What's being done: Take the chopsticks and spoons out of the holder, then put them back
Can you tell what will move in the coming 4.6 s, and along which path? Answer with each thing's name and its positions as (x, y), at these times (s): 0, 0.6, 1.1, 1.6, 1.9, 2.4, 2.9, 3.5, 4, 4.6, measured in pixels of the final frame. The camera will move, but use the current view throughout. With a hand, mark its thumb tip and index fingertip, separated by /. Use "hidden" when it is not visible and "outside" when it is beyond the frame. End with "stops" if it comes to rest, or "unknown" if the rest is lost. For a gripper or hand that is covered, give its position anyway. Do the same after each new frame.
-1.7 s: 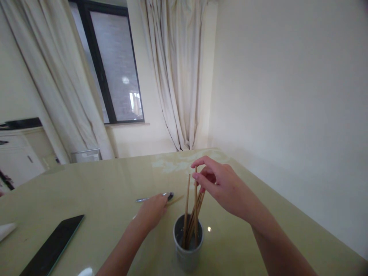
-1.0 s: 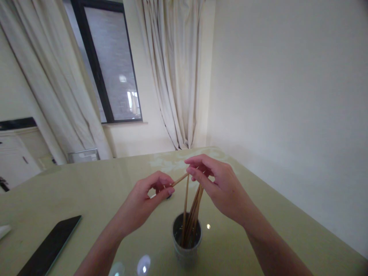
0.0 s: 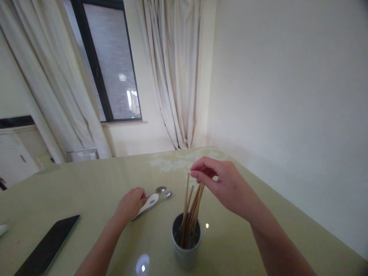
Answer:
gray utensil holder: (187, 242) (187, 242) (187, 242) (187, 242) (187, 242) (187, 242) (187, 242) (187, 242) (187, 242) (202, 209)
bunch of wooden chopsticks: (192, 213) (192, 213) (192, 213) (192, 213) (192, 213) (192, 213) (192, 213) (192, 213) (192, 213) (201, 181)
large metal spoon: (156, 192) (181, 182) (188, 209) (189, 218) (189, 218) (189, 218) (189, 218) (189, 218) (189, 218) (200, 190)
small long-handled metal spoon: (159, 200) (161, 199) (162, 199) (160, 196) (170, 198) (186, 203) (179, 210) (179, 210) (179, 210) (193, 186)
white ceramic soup spoon: (147, 205) hidden hidden hidden hidden (157, 195) (148, 205) (191, 200) (194, 234) (207, 200)
left hand: (143, 197)/(144, 199) (173, 191)/(173, 192) (157, 201)/(159, 202) (164, 189)/(164, 191) (176, 190)/(173, 192) (155, 196)/(160, 190) (157, 190)/(158, 191) (175, 181)/(174, 176) (176, 181)/(170, 166) (176, 219)/(172, 228)
right hand: (193, 172)/(192, 175) (197, 164)/(193, 166) (191, 187)/(190, 194) (187, 178)/(186, 179) (188, 171)/(185, 173) (190, 185)/(191, 194) (184, 181)/(183, 185) (190, 189)/(189, 190) (204, 216)/(205, 216) (199, 214)/(202, 193)

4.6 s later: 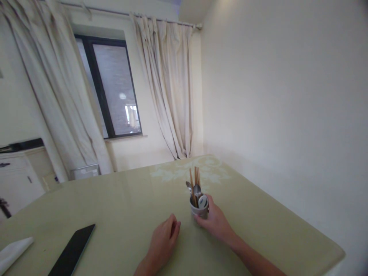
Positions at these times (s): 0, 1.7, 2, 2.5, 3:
gray utensil holder: (199, 211) (215, 185) (215, 185) (215, 185) hidden
bunch of wooden chopsticks: (195, 185) (214, 165) (214, 165) (214, 165) hidden
large metal spoon: (197, 194) (215, 172) (215, 172) (215, 172) hidden
small long-handled metal spoon: (191, 191) (210, 169) (210, 169) (210, 169) hidden
white ceramic soup spoon: (203, 202) (218, 178) (218, 178) (218, 178) hidden
left hand: (178, 223)/(175, 232) (194, 246)/(195, 246) (186, 237)/(190, 243) (172, 220)/(170, 240) (166, 218)/(170, 216)
right hand: (197, 216)/(199, 198) (177, 257)/(169, 237) (175, 239)/(173, 228) (207, 189)/(216, 185) unknown

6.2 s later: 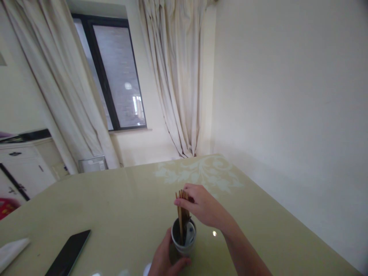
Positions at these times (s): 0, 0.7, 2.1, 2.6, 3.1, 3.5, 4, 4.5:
left hand: (188, 259)/(181, 225) (181, 253)/(175, 209) (188, 204)/(188, 207) (186, 201)/(185, 210) (186, 206)/(188, 211) (185, 205)/(186, 211) (186, 203)/(188, 205) (182, 197)/(188, 199)
right hand: (174, 201)/(187, 208) (180, 202)/(186, 209) (182, 200)/(187, 203) (187, 198)/(186, 203) (186, 197)/(184, 199) (186, 196)/(185, 199) (182, 193)/(184, 196) (178, 190)/(178, 189)

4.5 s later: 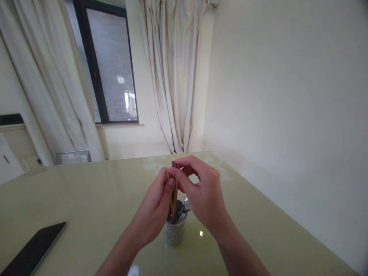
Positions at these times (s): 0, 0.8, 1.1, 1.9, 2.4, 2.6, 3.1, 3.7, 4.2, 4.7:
bunch of wooden chopsticks: hidden hidden hidden (112, 184) hidden hidden (173, 163) hidden hidden (163, 185)
left hand: (175, 178)/(181, 181) (189, 197)/(195, 192) (184, 202)/(195, 187) (126, 156)/(128, 157) (147, 163)/(147, 160) (147, 163)/(150, 163) (180, 186)/(184, 189) (179, 188)/(177, 205) (167, 190)/(161, 204) (167, 187)/(170, 184)
right hand: (173, 169)/(173, 168) (167, 193)/(175, 148) (148, 204)/(154, 165) (139, 208)/(141, 208) (131, 206)/(135, 226) (126, 216)/(126, 242) (182, 155)/(174, 161) (197, 151)/(189, 156) (199, 148)/(190, 159) (191, 151)/(183, 157)

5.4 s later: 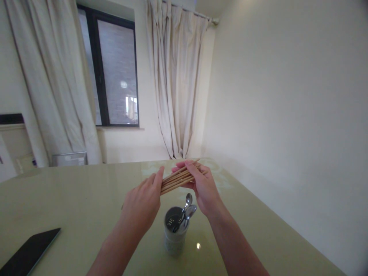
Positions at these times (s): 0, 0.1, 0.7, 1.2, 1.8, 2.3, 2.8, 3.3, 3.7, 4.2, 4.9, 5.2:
bunch of wooden chopsticks: (170, 183) (169, 183) (178, 182) (145, 198) (150, 208) (152, 208) (154, 211) stops
small long-handled metal spoon: (185, 209) (185, 209) (185, 209) (185, 209) (185, 209) (185, 211) (185, 210) (185, 206) (183, 189) (160, 185) (144, 200) (145, 200)
left hand: (152, 188)/(162, 169) (149, 189)/(160, 166) (152, 186)/(171, 164) (141, 200)/(152, 186) (157, 208)/(156, 197) (157, 208)/(158, 199) unknown
right hand: (185, 160)/(178, 166) (182, 161)/(177, 166) (186, 161)/(188, 160) (188, 163)/(189, 166) (187, 165)/(188, 170) (184, 190)/(189, 190) (187, 195)/(190, 196) (192, 189)/(190, 193) (198, 173)/(196, 177) (186, 178)/(187, 174) (186, 203)/(191, 197) (188, 209)/(186, 201)

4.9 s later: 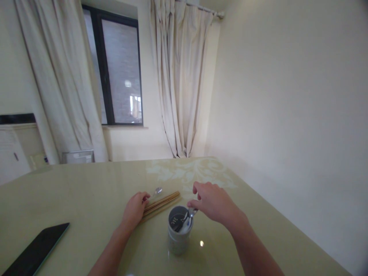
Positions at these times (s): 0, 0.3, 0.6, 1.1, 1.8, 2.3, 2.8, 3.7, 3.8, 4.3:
large metal spoon: (189, 215) (188, 216) (187, 215) (189, 204) (175, 205) (170, 208) (151, 198) (140, 205) stops
small long-handled metal spoon: (148, 198) (150, 199) (153, 201) (150, 219) stops
left hand: (145, 201)/(150, 198) (146, 200)/(150, 199) (147, 203)/(151, 203) (157, 192)/(163, 191) (169, 211)/(180, 215) (160, 215)/(166, 207) (141, 207)/(145, 205) (130, 208)/(133, 207) stops
right hand: (190, 203)/(195, 196) (192, 209)/(190, 201) (191, 208)/(188, 209) (193, 185)/(191, 189) (188, 198)/(187, 203) (184, 204)/(185, 204) (192, 199)/(187, 203) (190, 217)/(189, 211) stops

